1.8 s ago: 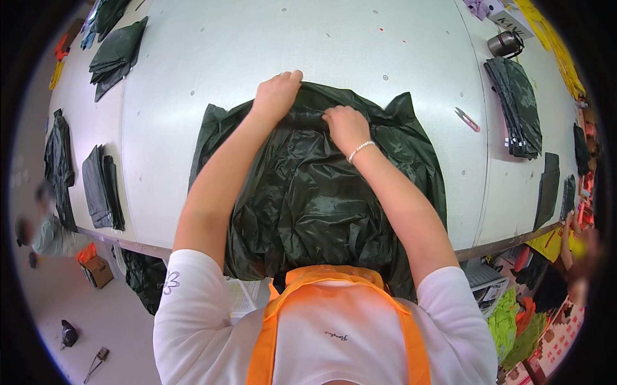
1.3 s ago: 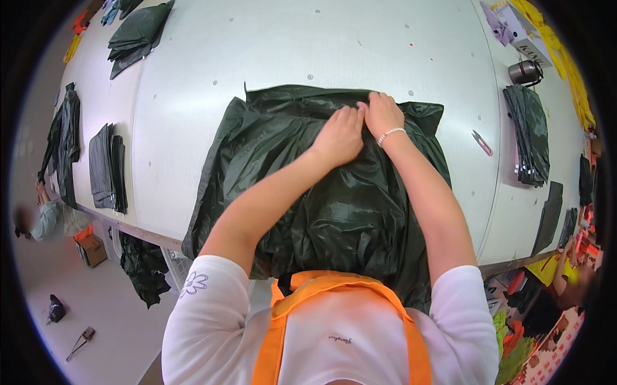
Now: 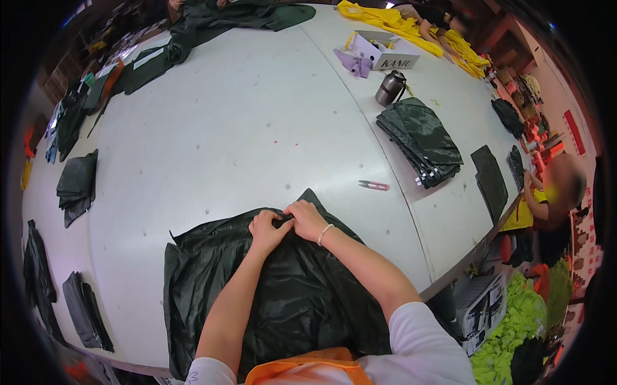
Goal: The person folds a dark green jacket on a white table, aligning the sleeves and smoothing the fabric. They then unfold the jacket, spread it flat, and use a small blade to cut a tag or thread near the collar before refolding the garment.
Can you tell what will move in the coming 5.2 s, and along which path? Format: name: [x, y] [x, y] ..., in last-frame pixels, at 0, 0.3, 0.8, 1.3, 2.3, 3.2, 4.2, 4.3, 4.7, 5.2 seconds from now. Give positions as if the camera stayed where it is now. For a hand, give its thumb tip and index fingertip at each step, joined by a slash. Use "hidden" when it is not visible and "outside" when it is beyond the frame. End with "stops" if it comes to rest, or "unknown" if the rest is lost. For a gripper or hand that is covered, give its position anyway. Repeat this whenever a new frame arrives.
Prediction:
dark green jacket: [280, 289] [280, 288] [282, 285] [283, 286] [271, 286] [254, 304] [238, 348] stops
pink thread snips: [375, 185] [375, 185] [375, 185] [375, 185] [375, 185] [357, 169] [205, 278] [214, 283] [226, 302] [212, 294]
left hand: [290, 224]/[279, 222] [289, 216]/[279, 222] [290, 213]/[284, 216] [293, 216]/[288, 219] [187, 243]/[180, 240] [187, 267]/[186, 260] [197, 294]/[197, 289] [197, 295]/[197, 291] stops
right hand: [292, 220]/[287, 214] [293, 216]/[290, 207] [294, 214]/[293, 203] [299, 214]/[294, 204] [321, 204]/[320, 200] [351, 185]/[353, 186] [190, 284]/[192, 282] [193, 287]/[198, 277] [209, 311]/[212, 284] [210, 305]/[210, 290]

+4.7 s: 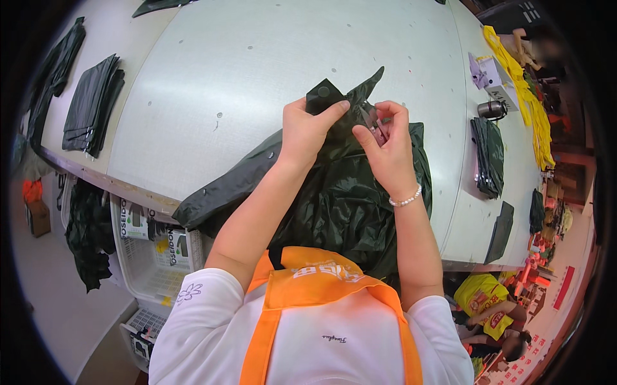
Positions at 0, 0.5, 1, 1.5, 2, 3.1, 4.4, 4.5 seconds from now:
dark green jacket: [335, 191] [336, 189] [336, 189] [336, 188] [330, 188] [321, 179] [322, 189] [322, 188]
pink thread snips: [378, 130] [373, 115] [375, 118] [376, 119] [392, 123] [458, 172] [451, 161] [453, 161]
left hand: [346, 106]/[340, 104] [348, 110]/[346, 105] [350, 113]/[347, 110] [350, 114]/[347, 109] [347, 116]/[345, 109] [399, 180]/[376, 165] [357, 129]/[355, 124] [358, 128]/[355, 123]
right hand: [355, 127]/[376, 108] [362, 122]/[376, 110] [365, 123]/[377, 112] [366, 124]/[377, 117] [369, 115]/[382, 109] [445, 177]/[447, 176] [454, 162]/[455, 162] [456, 162]/[456, 162]

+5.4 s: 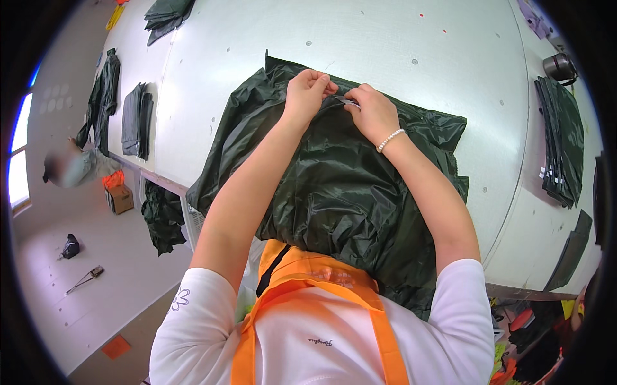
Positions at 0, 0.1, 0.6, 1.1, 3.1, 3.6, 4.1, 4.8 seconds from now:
dark green jacket: [337, 173] [337, 174] [329, 170] [310, 162] [236, 71] [308, 100] [333, 111] [323, 114]
pink thread snips: [349, 101] [348, 101] [522, 179] [519, 194] stops
left hand: [326, 75]/[328, 79] [320, 73]/[323, 77] [249, 255]/[234, 253] [382, 198]/[389, 191] unknown
right hand: [346, 107]/[349, 100] [347, 106]/[350, 100] [519, 172]/[527, 172] [415, 215]/[402, 206] unknown

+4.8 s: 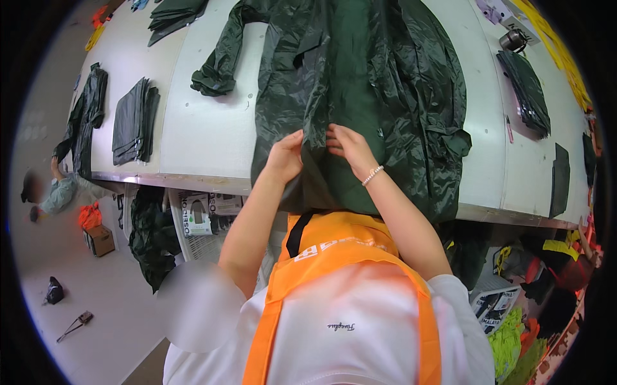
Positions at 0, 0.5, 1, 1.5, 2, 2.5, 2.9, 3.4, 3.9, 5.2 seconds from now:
dark green jacket: [352, 91] [345, 90] [348, 91] [358, 95] [357, 99] [358, 101] [363, 104] [366, 104] [365, 105] [355, 113]
left hand: [300, 134]/[311, 130] [303, 149]/[314, 144] [301, 156]/[291, 136] [345, 149]/[360, 160] [330, 150]/[329, 153] [344, 150]/[351, 153] [361, 154]/[364, 157] [362, 157]/[362, 157] [353, 160]/[357, 161] [342, 215]/[336, 222]
right hand: [332, 130]/[324, 133] [317, 131]/[317, 138] [364, 141]/[368, 142] [348, 142]/[354, 145] [378, 146]/[389, 138] [396, 144]/[399, 146] [381, 156]/[379, 170] [362, 182]/[369, 183] [365, 183]/[362, 183] [365, 122]/[360, 118]

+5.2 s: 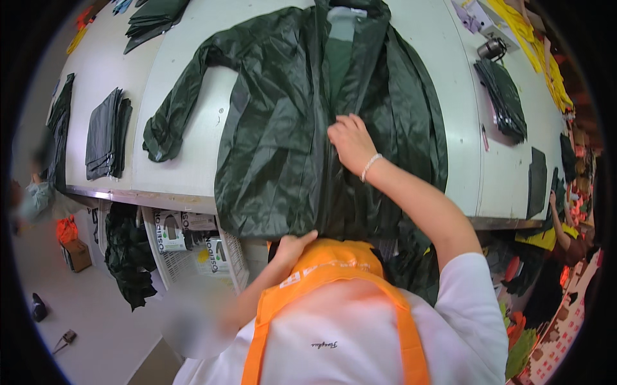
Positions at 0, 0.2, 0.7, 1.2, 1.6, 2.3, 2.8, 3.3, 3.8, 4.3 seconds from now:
dark green jacket: [328, 130] [326, 132] [316, 132] [323, 120] [318, 107] [319, 110] [323, 114] [327, 110] [334, 118] [326, 119]
left hand: [316, 233]/[310, 239] [322, 250]/[308, 238] [326, 266]/[319, 269] [317, 58]/[304, 62] [324, 46]/[319, 55] [326, 68]/[314, 78] [325, 87]/[322, 99] [316, 90]/[310, 89] [235, 103]/[225, 84] [323, 160]/[312, 171]
right hand: [338, 139]/[333, 135] [333, 82]/[331, 81] [344, 36]/[355, 33] [330, 51]/[332, 50] [327, 53]/[327, 51] [333, 88]/[336, 84] [324, 98]/[328, 99] [328, 99]/[332, 97] [463, 112]/[468, 116] [334, 175]/[343, 176]

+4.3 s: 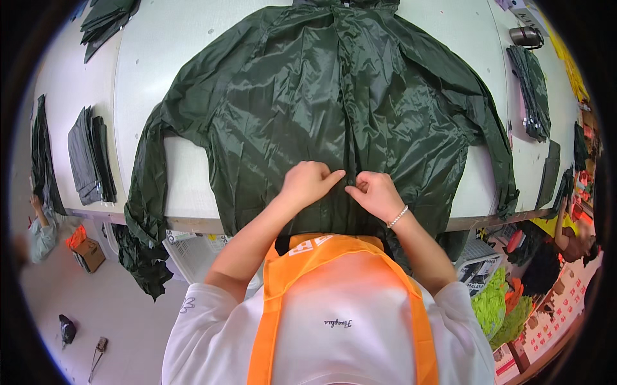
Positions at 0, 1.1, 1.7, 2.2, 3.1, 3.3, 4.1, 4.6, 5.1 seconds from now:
dark green jacket: [337, 116] [349, 133] [343, 143] [339, 131] [335, 123] [333, 125] [342, 130] [356, 126] [386, 114]
left hand: [336, 169]/[324, 178] [241, 166]/[233, 164] [193, 129]/[173, 132] [265, 155]/[247, 132] [340, 131]/[331, 145] [333, 141]/[328, 141] [340, 197]/[323, 200] [337, 195]/[327, 206] [331, 184]/[326, 160]
right hand: [350, 188]/[359, 186] [360, 179]/[360, 174] [475, 134]/[485, 133] [420, 155]/[436, 137] [334, 152]/[340, 150] [335, 150]/[339, 150] [356, 214]/[361, 211] [335, 215]/[340, 211] [431, 153]/[437, 146]

